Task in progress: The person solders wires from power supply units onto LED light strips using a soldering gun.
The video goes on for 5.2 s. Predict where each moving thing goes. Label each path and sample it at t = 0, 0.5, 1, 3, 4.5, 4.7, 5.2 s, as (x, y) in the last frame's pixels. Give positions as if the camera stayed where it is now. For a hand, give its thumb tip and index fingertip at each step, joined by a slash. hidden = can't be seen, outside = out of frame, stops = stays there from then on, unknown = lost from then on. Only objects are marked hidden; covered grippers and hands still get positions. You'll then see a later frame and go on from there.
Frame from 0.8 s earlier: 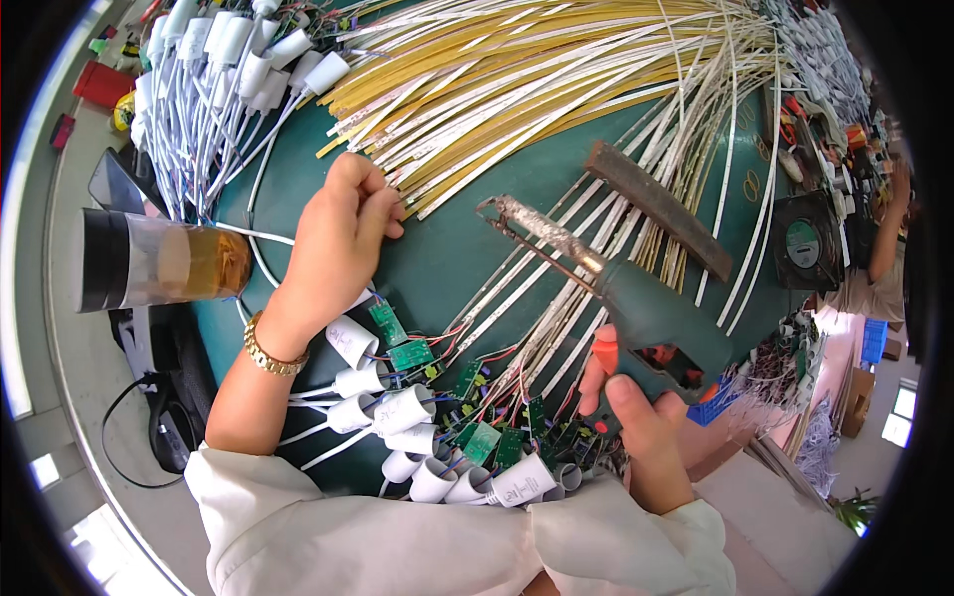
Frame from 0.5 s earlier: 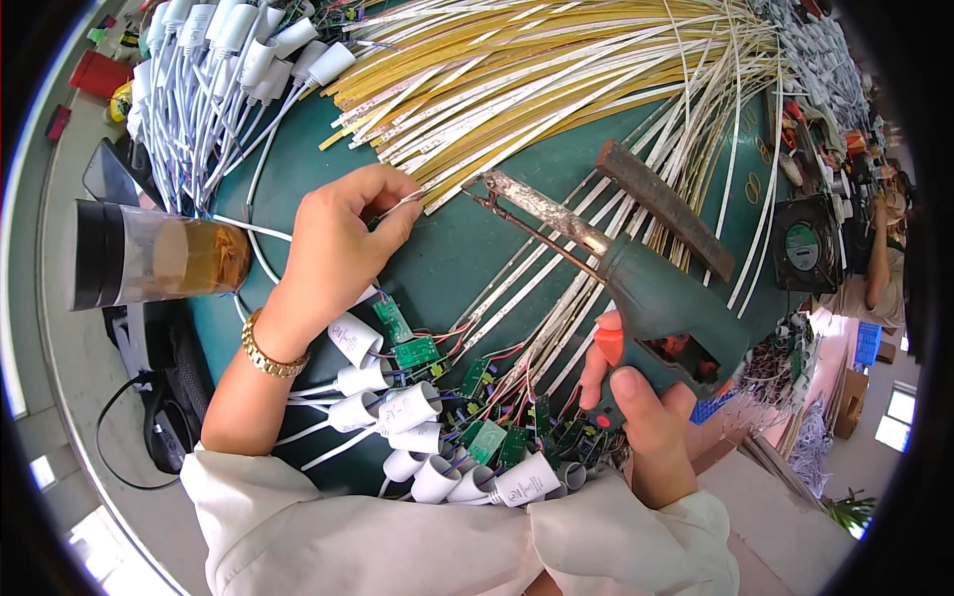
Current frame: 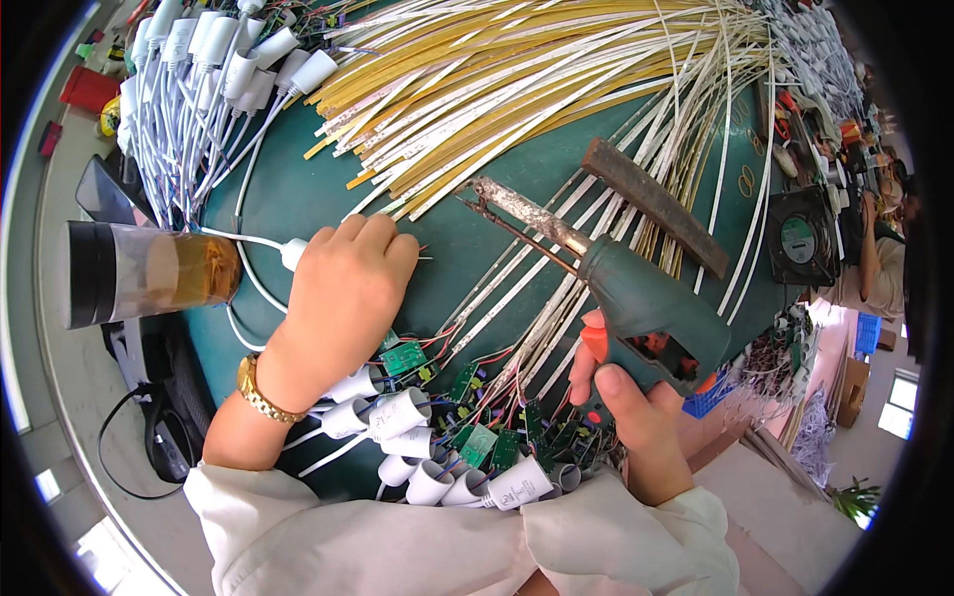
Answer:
dark green soldering gun with orange trigger: (632, 289) (605, 285) (578, 278) (538, 309) (583, 275) stops
thin power supply lead wires: (422, 255) (392, 243) (393, 224) (396, 229) stops
left hand: (391, 269)/(401, 258) (387, 244)/(386, 235) (392, 227)/(385, 222) (390, 235)/(388, 228) stops
right hand: (598, 370)/(590, 313) (566, 375)/(570, 340) (549, 367)/(553, 322) (523, 382)/(527, 335) (565, 355)/(556, 311) stops

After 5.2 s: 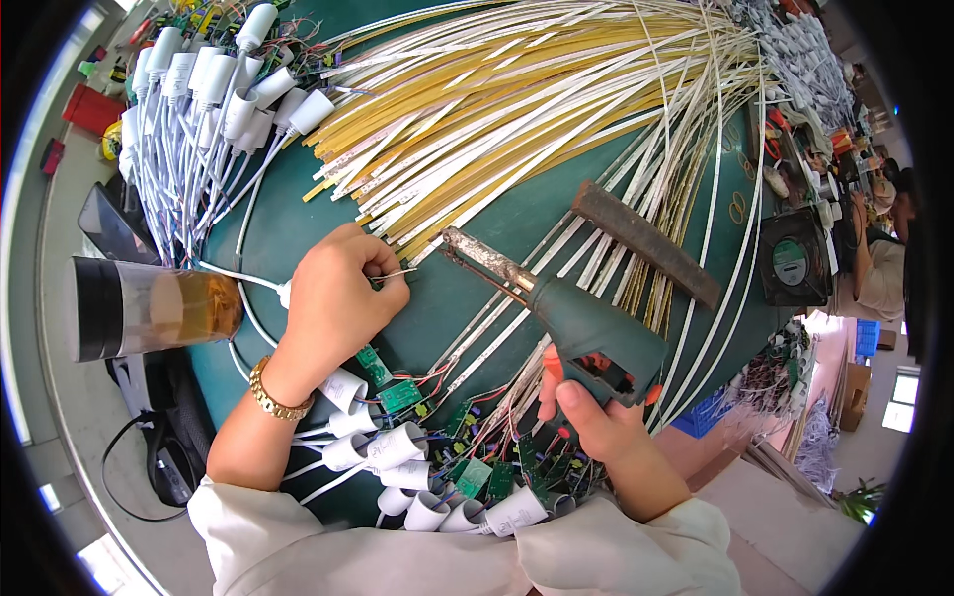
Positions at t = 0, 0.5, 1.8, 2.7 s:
dark green soldering gun with orange trigger: (578, 317) (582, 316) (542, 352) (690, 328)
right hand: (558, 389)/(550, 352) (560, 388)/(553, 350) (529, 429)/(532, 390) (663, 407)/(647, 355)

